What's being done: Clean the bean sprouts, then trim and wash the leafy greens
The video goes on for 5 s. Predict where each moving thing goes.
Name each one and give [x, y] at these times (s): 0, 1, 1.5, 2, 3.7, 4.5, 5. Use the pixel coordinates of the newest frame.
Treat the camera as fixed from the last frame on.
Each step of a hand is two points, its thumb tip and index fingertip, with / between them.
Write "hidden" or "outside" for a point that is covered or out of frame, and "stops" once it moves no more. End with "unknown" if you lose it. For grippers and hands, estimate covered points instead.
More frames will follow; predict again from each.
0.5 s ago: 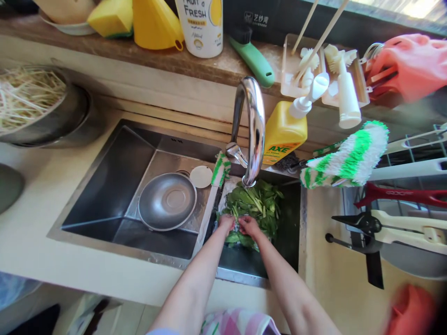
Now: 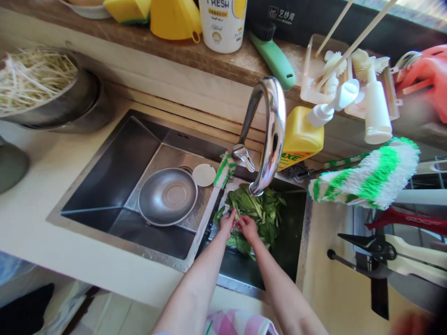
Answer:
right hand: [238, 217]/[239, 221] [243, 219]/[245, 218] [237, 218]/[237, 222] [237, 216]/[238, 220] [239, 220]/[241, 224] [241, 229]/[240, 234] [237, 227]/[236, 227]

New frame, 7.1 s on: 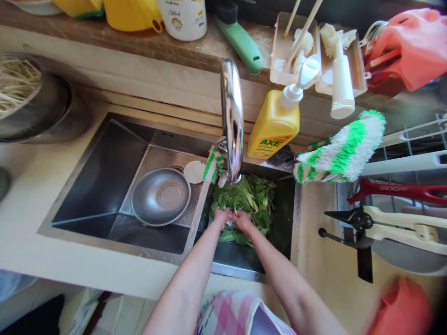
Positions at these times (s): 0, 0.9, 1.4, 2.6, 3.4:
left hand: [228, 205]/[227, 205] [226, 206]/[225, 207] [234, 210]/[234, 211] stops

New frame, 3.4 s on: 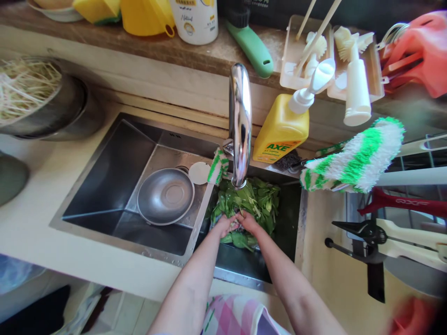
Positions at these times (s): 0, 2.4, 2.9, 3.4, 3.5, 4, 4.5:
leafy green sprig: [235, 224] [235, 222] [238, 225] [244, 235] [241, 233] [208, 194] [164, 207]
left hand: [238, 215]/[236, 215] [240, 217]/[237, 213] [240, 221]/[238, 221] [241, 218]/[240, 222] [241, 221]/[239, 223] [212, 211]/[215, 209] [174, 209]/[169, 209]
right hand: [237, 215]/[238, 220] [236, 217]/[236, 220] [245, 215]/[245, 225] [248, 217]/[249, 224] [251, 216]/[251, 225] [249, 242]/[254, 242] [244, 248]/[251, 242]

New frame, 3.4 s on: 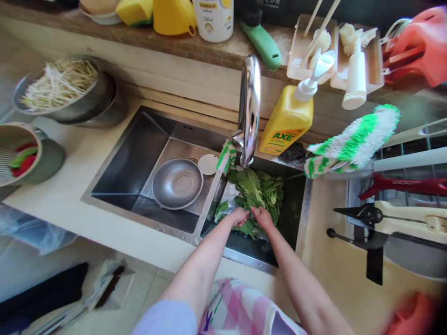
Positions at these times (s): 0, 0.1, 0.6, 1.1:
leafy green sprig: [248, 223] [245, 221] [217, 178] [177, 190]
left hand: [246, 208]/[244, 210] [245, 210]/[243, 212] [220, 193]/[223, 192] [185, 193]/[181, 192]
right hand: [252, 207]/[253, 214] [255, 206]/[254, 214] [252, 230]/[257, 230] [247, 235]/[254, 230]

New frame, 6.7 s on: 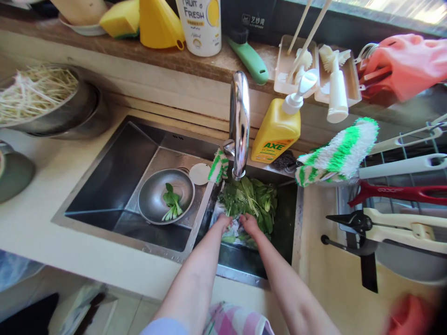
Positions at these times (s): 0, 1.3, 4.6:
leafy green sprig: [235, 228] [180, 196] [180, 196]
left hand: [237, 214]/[237, 215] [222, 227]/[223, 222] [234, 211]/[233, 210]
right hand: [240, 216]/[238, 223] [234, 236]/[236, 233] [246, 211]/[243, 215]

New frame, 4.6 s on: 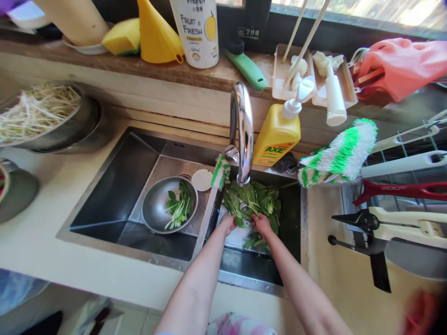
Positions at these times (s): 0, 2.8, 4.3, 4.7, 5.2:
left hand: [238, 214]/[237, 214] [7, 308]/[13, 297] outside outside outside
right hand: [250, 214]/[248, 219] [30, 296]/[36, 284] outside outside outside

